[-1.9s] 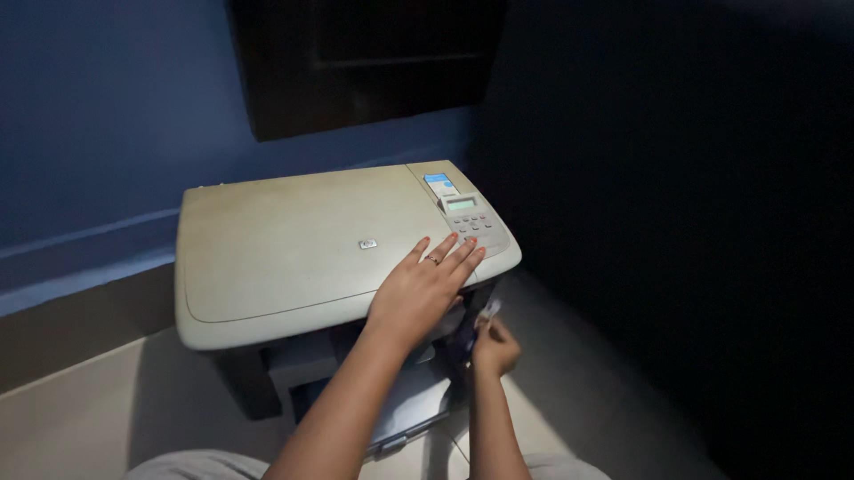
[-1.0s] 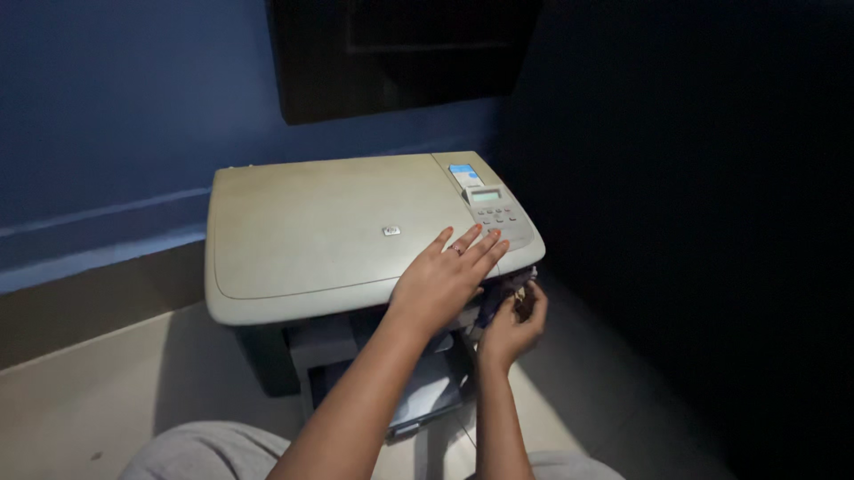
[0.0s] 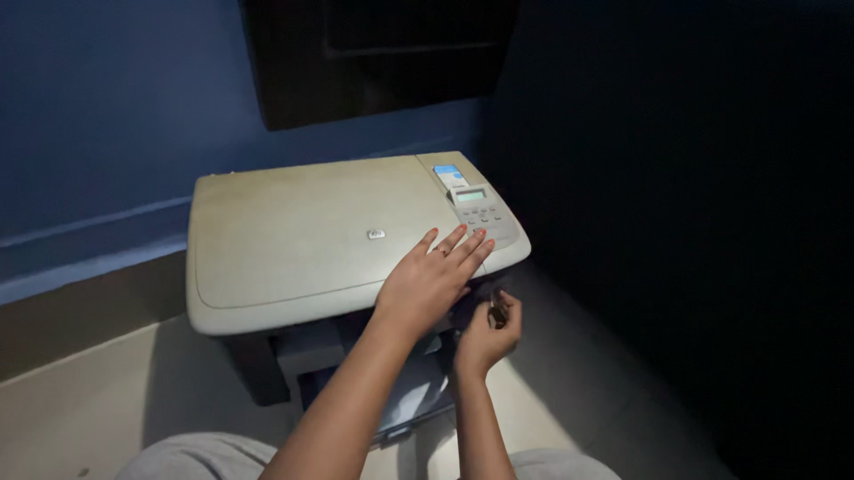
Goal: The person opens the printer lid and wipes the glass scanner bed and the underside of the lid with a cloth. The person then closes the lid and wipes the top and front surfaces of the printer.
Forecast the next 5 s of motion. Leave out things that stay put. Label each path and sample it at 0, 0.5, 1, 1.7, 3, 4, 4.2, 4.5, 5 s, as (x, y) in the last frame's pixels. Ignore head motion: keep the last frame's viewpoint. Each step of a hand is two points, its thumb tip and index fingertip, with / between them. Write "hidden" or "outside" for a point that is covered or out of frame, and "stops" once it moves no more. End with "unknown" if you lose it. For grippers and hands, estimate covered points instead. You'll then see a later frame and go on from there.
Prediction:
dark purple cloth: (478, 301) (477, 299) (483, 299) (467, 324) (483, 298) (477, 301) (470, 306) (461, 306) (460, 309)
right hand: (485, 306)/(494, 300) (480, 310)/(487, 310) (493, 303)/(503, 298) (489, 306)/(494, 306) (489, 309)/(499, 299) (488, 298)/(489, 299) (461, 299)/(469, 303) (452, 312)/(458, 288) (449, 319)/(457, 307)

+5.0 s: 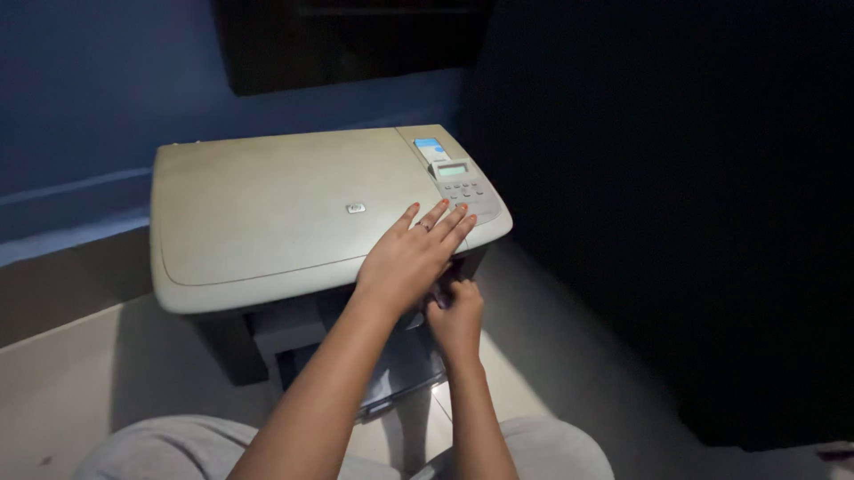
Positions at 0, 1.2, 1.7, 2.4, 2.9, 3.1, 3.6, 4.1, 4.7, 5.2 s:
dark purple cloth: (444, 288) (444, 286) (445, 286) (441, 287) (445, 281) (443, 294) (444, 279) (447, 279) (428, 278) (436, 277)
left hand: (445, 264)/(472, 215) (449, 263)/(473, 214) (448, 263)/(474, 213) (445, 256)/(472, 212) (442, 256)/(473, 211) (453, 266)/(469, 218) (344, 211)/(349, 176) (349, 213)/(349, 173) stops
right hand: (434, 299)/(442, 286) (435, 296)/(443, 283) (440, 295)/(449, 285) (429, 310)/(426, 298) (422, 306)/(417, 292) (439, 306)/(439, 288) (440, 294)/(452, 275) (439, 295)/(444, 277) (421, 279)/(417, 270) (424, 301)/(415, 277)

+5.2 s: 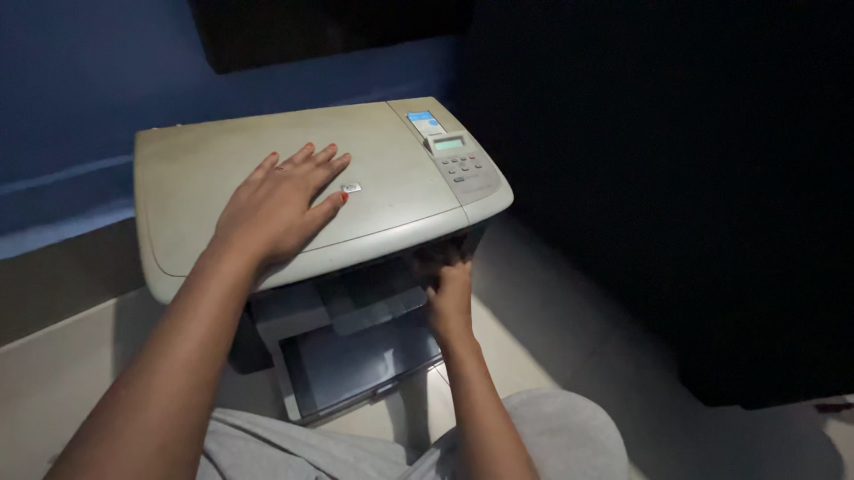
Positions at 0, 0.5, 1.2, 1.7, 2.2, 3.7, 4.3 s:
dark purple cloth: (438, 259) (432, 260) (432, 262) (431, 334) (415, 348) (430, 290) (409, 301)
left hand: (343, 199)/(342, 157) (345, 199)/(343, 157) (342, 199)/(341, 161) (316, 296)/(340, 266) (358, 328)/(352, 295) (329, 309)/(330, 292) (330, 308)/(332, 294)
right hand: (426, 284)/(416, 260) (421, 282)/(420, 262) (424, 289)/(417, 272) (449, 311)/(438, 288) (425, 315)/(421, 303) (428, 322)/(423, 292) (404, 320)/(389, 299)

